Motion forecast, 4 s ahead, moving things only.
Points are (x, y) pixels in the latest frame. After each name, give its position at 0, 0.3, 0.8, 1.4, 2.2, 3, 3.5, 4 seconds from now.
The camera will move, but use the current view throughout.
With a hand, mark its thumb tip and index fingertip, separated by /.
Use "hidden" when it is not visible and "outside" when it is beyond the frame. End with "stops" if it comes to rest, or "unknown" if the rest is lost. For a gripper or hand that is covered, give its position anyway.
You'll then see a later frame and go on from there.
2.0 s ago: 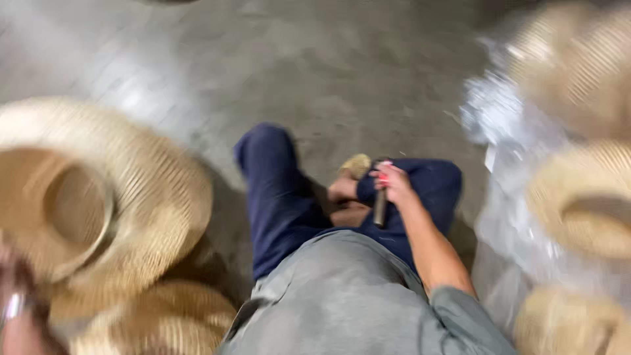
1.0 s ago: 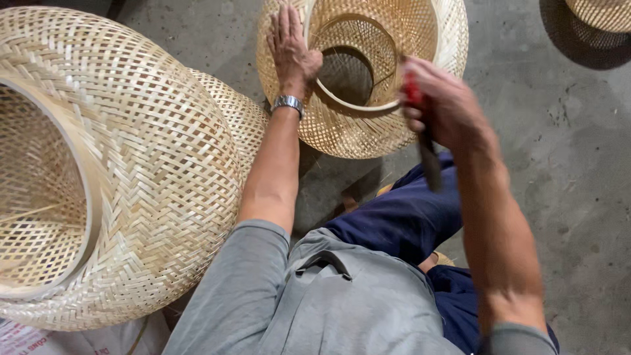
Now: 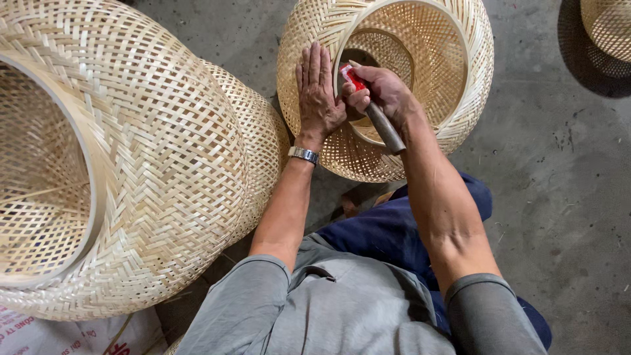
woven bamboo lampshade: (385, 77) (387, 76) (392, 77) (396, 85) (397, 119) stops
knife with red tape: (370, 106) (373, 106) (431, 173) (511, 267) outside outside outside outside
left hand: (346, 87)/(322, 47) (343, 93)/(325, 47) (338, 96)/(325, 48) (343, 71)/(351, 37) (487, 248)/(527, 246) (376, 295)/(381, 292) (399, 297)/(403, 288) (404, 295)/(407, 284)
right hand: (357, 66)/(350, 72) (353, 66)/(344, 72) (368, 74)/(363, 84) (551, 221)/(527, 210) outside outside outside outside

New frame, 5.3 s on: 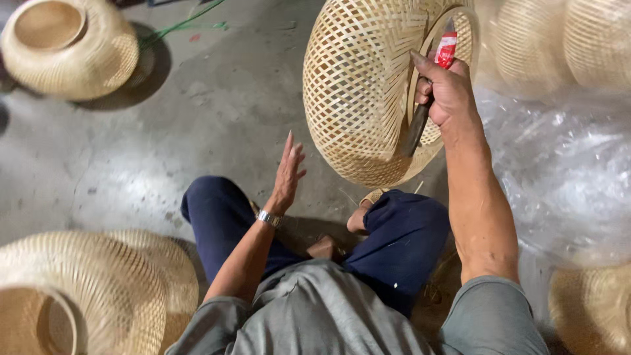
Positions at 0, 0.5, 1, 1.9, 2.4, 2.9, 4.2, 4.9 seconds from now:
knife with red tape: (431, 87) (371, 139) (408, 194) (441, 238) (459, 205) (485, 156) (481, 250) (414, 249)
woven bamboo lampshade: (386, 84) (289, 151) (321, 162) (329, 191) (360, 202) (345, 216) (330, 138) (314, 180)
left hand: (291, 152)/(288, 136) (224, 174)/(256, 158) (276, 163)/(291, 164) (312, 229)/(312, 230) (346, 272)/(352, 254) (344, 272)/(349, 255) (393, 121)/(396, 106) (314, 126)/(317, 100)
right hand: (418, 58)/(429, 62) (355, 116)/(356, 116) (404, 170)/(405, 171) (450, 212)/(434, 220) (510, 210)/(464, 180) (464, 179)/(488, 127) (521, 225)/(491, 201) (401, 242)/(427, 213)

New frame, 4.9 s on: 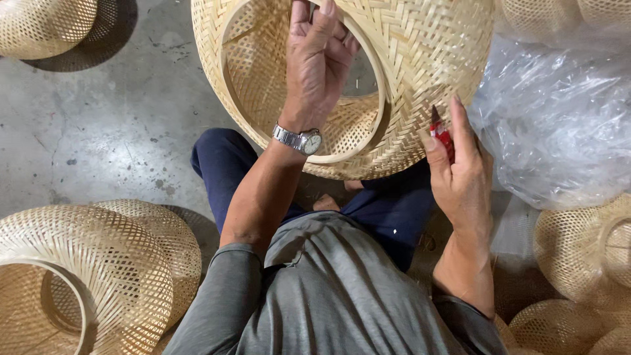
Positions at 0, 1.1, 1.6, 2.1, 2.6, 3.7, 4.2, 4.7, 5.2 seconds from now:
knife with red tape: (444, 140) (426, 103) (415, 88) (465, 64) (483, 111) hidden (462, 92) (448, 163) (449, 154)
woven bamboo lampshade: (340, 59) (316, 68) (313, 68) (316, 72) (316, 71) (325, 82) (325, 80) (333, 84) (332, 96)
left hand: (326, 10)/outside (315, 23)/outside (327, 26)/(319, 2) (322, 29)/(316, 2) (320, 23)/outside (338, 29)/(346, 5) (321, 34)/(323, 18) (325, 49)/(332, 32) (322, 74)/(335, 72)
right hand: (429, 134)/(456, 100) (409, 103)/(445, 54) (410, 95)/(421, 56) (460, 69)/(472, 40) (422, 108)/(428, 52) (447, 47)/(447, 13) (452, 87)/(478, 50) (441, 124)/(453, 102) (446, 108)/(437, 113)

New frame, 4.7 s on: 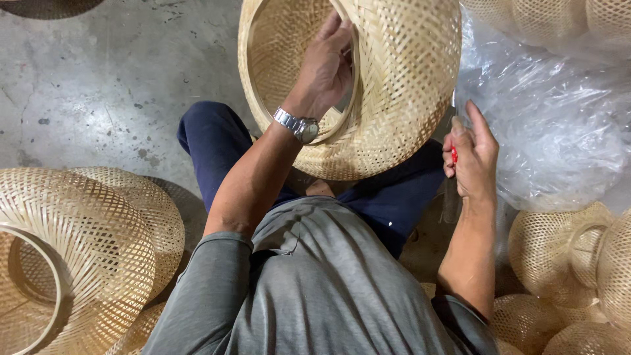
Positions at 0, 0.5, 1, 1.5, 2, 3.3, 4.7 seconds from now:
knife with red tape: (453, 163) (455, 154) (462, 118) (459, 89) (457, 124) (435, 140) (475, 17)
woven bamboo lampshade: (349, 64) (345, 77) (345, 82) (349, 83) (354, 77) (364, 41) (363, 58)
left hand: (348, 25)/(357, 6) (339, 52)/(352, 52) (334, 84)/(346, 83) (328, 109)/(343, 104) (324, 121)/(339, 116) outside (319, 93)/(333, 109)
right hand: (454, 122)/(466, 102) (460, 106)/(449, 111) (472, 70)/(453, 79) (466, 21)/(447, 58) (445, 32)/(434, 37) (436, 95)/(432, 107) (477, 3)/(449, 25)

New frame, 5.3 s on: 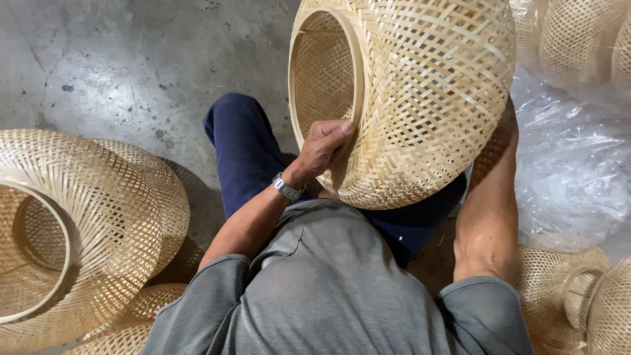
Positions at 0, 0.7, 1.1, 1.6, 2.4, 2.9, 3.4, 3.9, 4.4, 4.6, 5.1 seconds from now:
knife with red tape: (515, 78) (526, 104) (507, 111) (418, 182) (495, 96) (502, 107) (509, 117) (433, 180) (444, 169) (447, 168) (476, 115)
woven bamboo lampshade: (402, 87) (412, 80) (422, 73) (373, 34) (388, 59) (414, 70) (418, 68) (355, 26) (368, 34) (368, 35) (372, 62)
left hand: (347, 127)/(356, 140) (304, 55)/(354, 69) (339, 21)/(363, 25) (352, 31)/(351, 60) (370, 124)/(370, 99) (366, 163)/(372, 137) (325, 6)/(364, 12) (336, 12)/(345, 33) (353, 44)/(360, 40) (356, 57)/(361, 49) (320, 73)/(333, 59)
right hand: (488, 66)/(467, 66) (513, 82)/(499, 78) (498, 99)/(484, 99) (430, 140)/(423, 147) (508, 50)/(478, 54) (505, 49)/(476, 53) (508, 94)/(486, 105) (462, 135)/(431, 134) (468, 131)/(449, 127) (469, 128)/(450, 123) (464, 118)/(493, 73)

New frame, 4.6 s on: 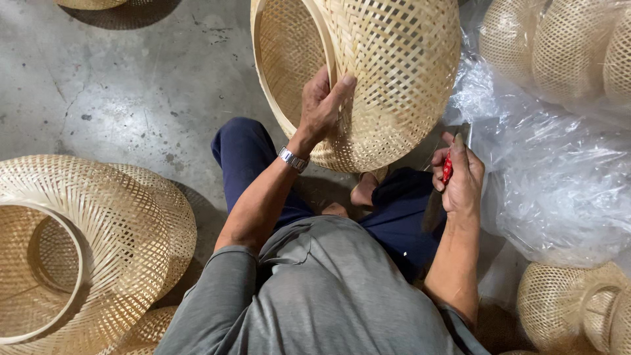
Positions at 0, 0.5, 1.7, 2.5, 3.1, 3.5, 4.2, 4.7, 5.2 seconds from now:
knife with red tape: (443, 179) (464, 127) (492, 124) (475, 118) (519, 151) (485, 141) (448, 131) (460, 132) (417, 204)
woven bamboo lampshade: (357, 59) (362, 83) (370, 90) (368, 80) (352, 68) (346, 69) (366, 80) (394, 86) (339, 69)
left hand: (347, 79)/(352, 71) (313, 95)/(326, 82) (303, 107)/(319, 94) (300, 90)/(317, 81) (312, 98)/(320, 81) (313, 103)/(319, 86) (323, 127)/(326, 116) (297, 26)/(354, 39) (333, 47)/(337, 18)
right hand: (460, 140)/(443, 135) (452, 131)/(476, 87) (503, 72)/(491, 68) (455, 119)/(493, 65) (462, 112)/(502, 50) (474, 89)/(475, 57) (467, 72)/(446, 78) (480, 100)/(452, 98) (432, 164)/(404, 168)

